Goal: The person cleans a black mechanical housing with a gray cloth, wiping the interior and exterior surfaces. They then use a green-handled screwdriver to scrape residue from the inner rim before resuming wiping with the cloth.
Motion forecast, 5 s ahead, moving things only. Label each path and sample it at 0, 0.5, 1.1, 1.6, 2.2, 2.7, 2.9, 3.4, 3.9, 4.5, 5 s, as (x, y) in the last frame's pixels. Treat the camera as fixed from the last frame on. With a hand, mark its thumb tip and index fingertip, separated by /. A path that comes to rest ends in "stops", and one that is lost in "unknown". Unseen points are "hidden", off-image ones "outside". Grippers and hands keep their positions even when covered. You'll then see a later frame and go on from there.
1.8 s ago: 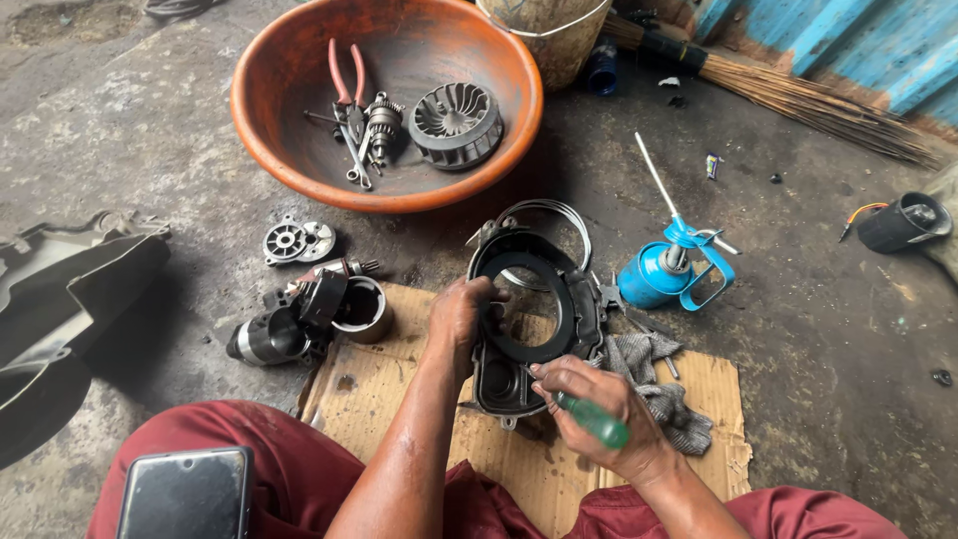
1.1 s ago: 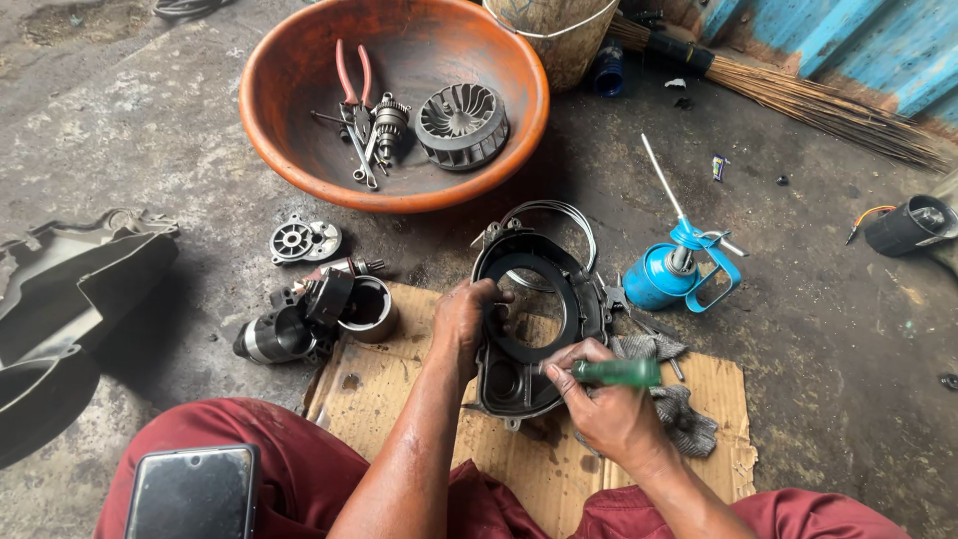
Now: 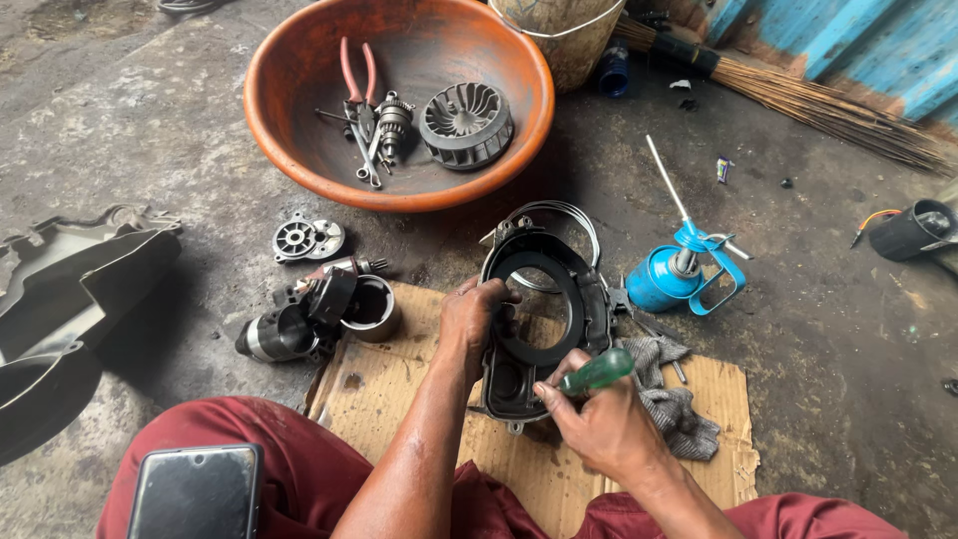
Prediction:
black mechanical housing: (542, 323) (544, 324) (543, 324) (543, 320) (541, 318) (544, 323) (544, 320) (549, 321) (544, 323) (547, 317) (504, 283)
green-handled screwdriver: (584, 379) (649, 361) (662, 382) (581, 385) (574, 404) (598, 365) (599, 369) (620, 349) (731, 360) (716, 303) (694, 394)
left hand: (501, 290)/(509, 290) (498, 290)/(504, 288) (499, 286)/(505, 283) (504, 283)/(514, 276) (499, 281)/(506, 277) (500, 286)/(508, 291) (500, 287)/(505, 290) (507, 287)/(514, 288) (501, 284)/(507, 290) (499, 280)/(506, 284) (462, 246)/(467, 254)
right hand: (543, 388)/(559, 391) (611, 369)/(623, 376) (592, 369)/(591, 360) (550, 381)/(549, 380) (547, 388)/(542, 376) (528, 356)/(536, 355) (526, 363)/(534, 366) (540, 352)/(550, 348) (637, 381)/(645, 378) (657, 334)/(665, 331) (724, 407)/(705, 388)

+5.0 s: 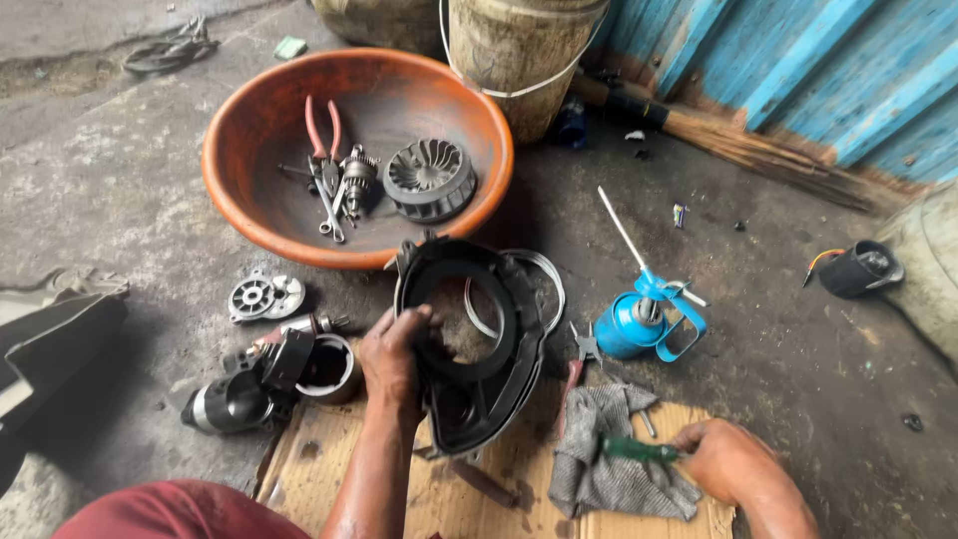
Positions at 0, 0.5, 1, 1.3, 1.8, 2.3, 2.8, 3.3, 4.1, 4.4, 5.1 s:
black mechanical housing: (469, 341) (514, 354) (508, 354) (494, 346) (477, 348) (485, 352) (489, 349) (480, 352) (488, 350) (489, 351) (494, 357)
green-handled screwdriver: (659, 452) outside stops
gray cloth: (614, 455) (614, 455) (614, 455) (614, 455) (614, 455) (614, 455) (597, 427) (570, 409) (573, 402) (556, 419) (554, 405)
left hand: (424, 306)/(430, 312) (433, 308)/(470, 317) (406, 309)/(458, 303) (396, 309)/(449, 307) (421, 305)/(435, 313) (437, 305)/(448, 313) (454, 308)/(460, 308) (467, 312)/(457, 307) (458, 310)/(454, 307) (461, 312)/(463, 316) (468, 315)/(463, 312)
right hand: (698, 457)/(678, 437) (633, 376)/(625, 360) (645, 405)/(639, 391) (559, 494)/(568, 456) (658, 408)/(656, 383) (603, 424)/(614, 427) (649, 378)/(640, 382) (528, 472)/(511, 424) (643, 382)/(644, 388) (524, 467)/(512, 442) (549, 416)/(537, 401)

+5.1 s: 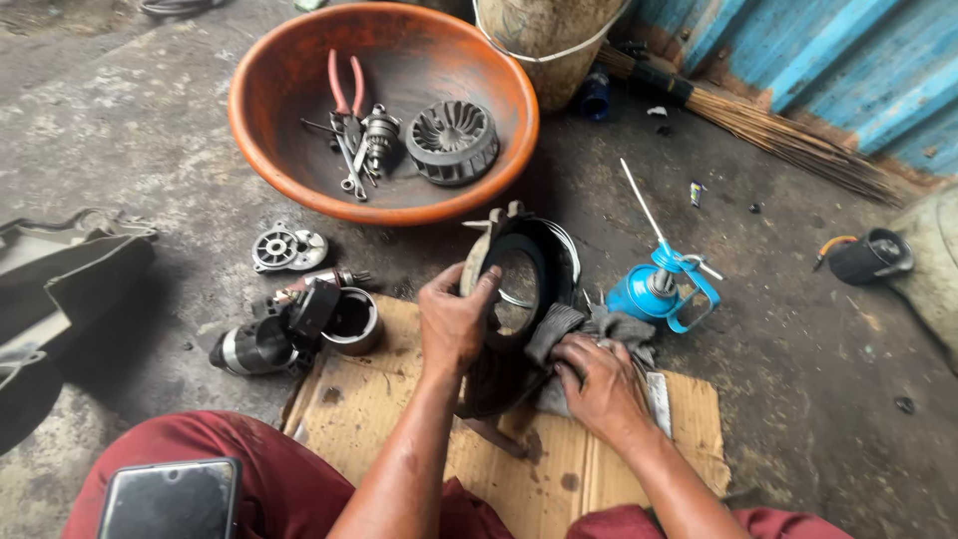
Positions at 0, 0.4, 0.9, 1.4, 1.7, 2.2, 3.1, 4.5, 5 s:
black mechanical housing: (518, 311) (519, 307) (512, 306) (520, 304) (514, 307) (512, 325) (517, 325) (542, 269) (545, 276)
gray cloth: (593, 352) (585, 353) (584, 341) (587, 348) (603, 379) (652, 376) (633, 372) (613, 365) (610, 362)
left hand: (495, 269)/(488, 266) (494, 265)/(490, 261) (495, 265)/(490, 267) (503, 267)/(494, 259) (490, 257)/(488, 259) (508, 269)/(507, 279) (521, 274)/(510, 284) (468, 254)/(469, 249) (488, 279)/(485, 272)
right hand: (564, 374)/(553, 358) (554, 396)/(531, 358) (562, 379)/(544, 352) (554, 415)/(547, 367) (640, 375)/(635, 350) (742, 331)/(715, 318) (631, 344)/(631, 338) (635, 346)/(632, 329) (563, 395)/(555, 353)

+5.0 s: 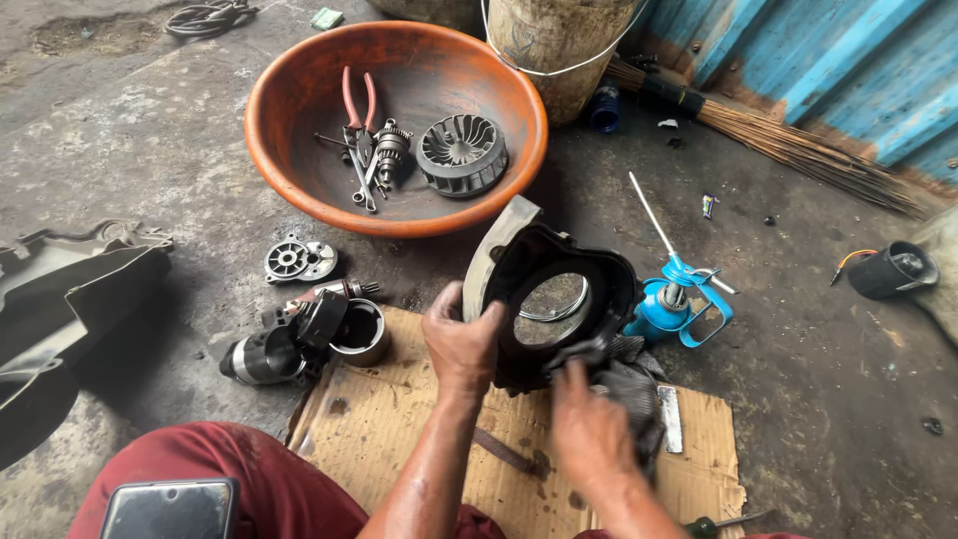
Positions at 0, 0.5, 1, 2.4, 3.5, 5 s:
black mechanical housing: (551, 299) (553, 302) (512, 262) (558, 318) (538, 313) (545, 311)
gray cloth: (617, 386) (572, 409) (555, 446) (580, 471) stops
flat metal blade: (671, 419) (671, 419) (671, 419) (614, 369) (598, 421) (592, 376)
left hand: (495, 301)/(491, 295) (477, 302)/(480, 296) (451, 283)/(449, 278) (524, 310)/(517, 306) (499, 310)/(496, 299) (508, 311)/(504, 299)
right hand: (569, 420)/(561, 376) (529, 411)/(534, 370) (544, 452)/(530, 424) (606, 365)/(611, 351) (606, 424)/(602, 428) (599, 388)/(578, 370)

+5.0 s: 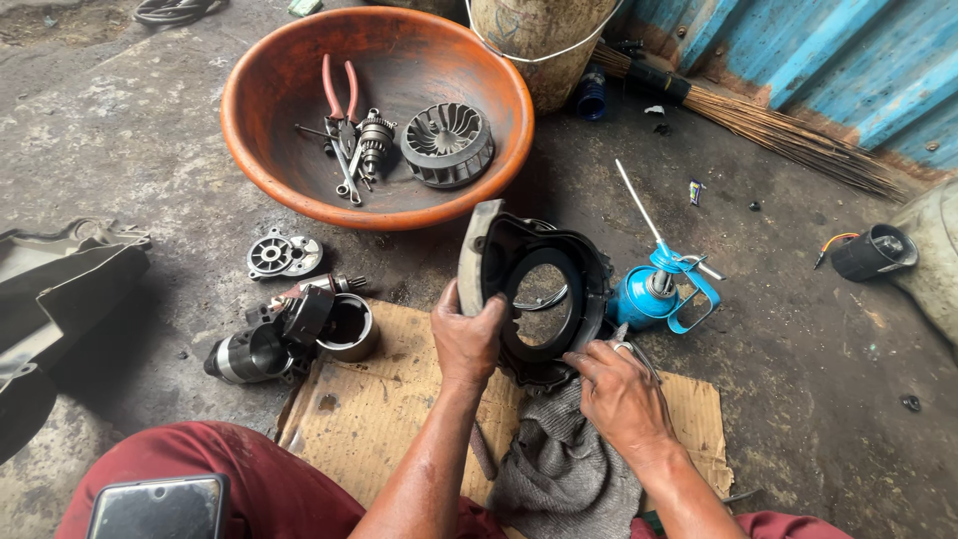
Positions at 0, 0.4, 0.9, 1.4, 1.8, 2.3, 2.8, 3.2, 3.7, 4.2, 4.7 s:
flat metal blade: (584, 361) (632, 355) (614, 392) (610, 408) (608, 370) (579, 367) (565, 370) (606, 370) (650, 376) (589, 367) (573, 361)
right hand: (591, 372)/(569, 355) (627, 363)/(622, 352) (618, 396)/(623, 396) (628, 417)/(628, 412) (611, 381)/(601, 358) (573, 373)/(576, 362) (562, 366)/(568, 359) (609, 375)/(605, 357) (650, 374)/(650, 368) (596, 364)/(586, 355) (600, 371)/(581, 357)

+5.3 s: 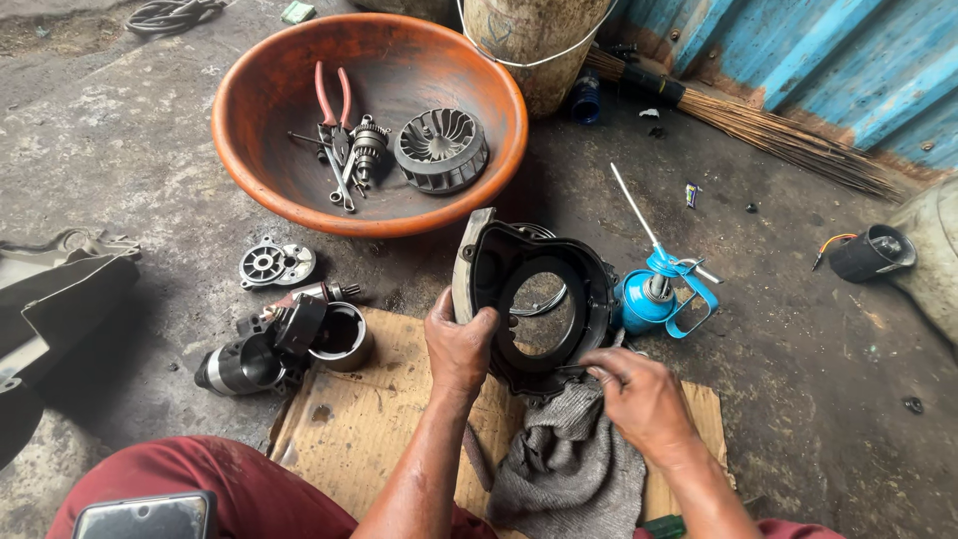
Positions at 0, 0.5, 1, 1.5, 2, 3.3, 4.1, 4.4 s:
black mechanical housing: (536, 304) (540, 309) (533, 307) (543, 307) (546, 304) (547, 311) (546, 305) (494, 283)
flat metal blade: (581, 370) (587, 369) (641, 397) (580, 369) hidden (587, 372) (555, 388) hidden
left hand: (489, 311)/(486, 283) (494, 313)/(487, 286) (486, 311)/(483, 285) (500, 314)/(497, 295) (505, 318)/(501, 299) (511, 318)/(507, 299) (496, 315)/(490, 298) (449, 291)/(444, 277)
right hand: (600, 371)/(587, 359) (602, 371)/(592, 362) (634, 399)/(653, 401) (584, 360)/(584, 352) (589, 372)/(591, 369) (590, 375)/(591, 374) (571, 391)/(557, 386) (638, 393)/(648, 377)

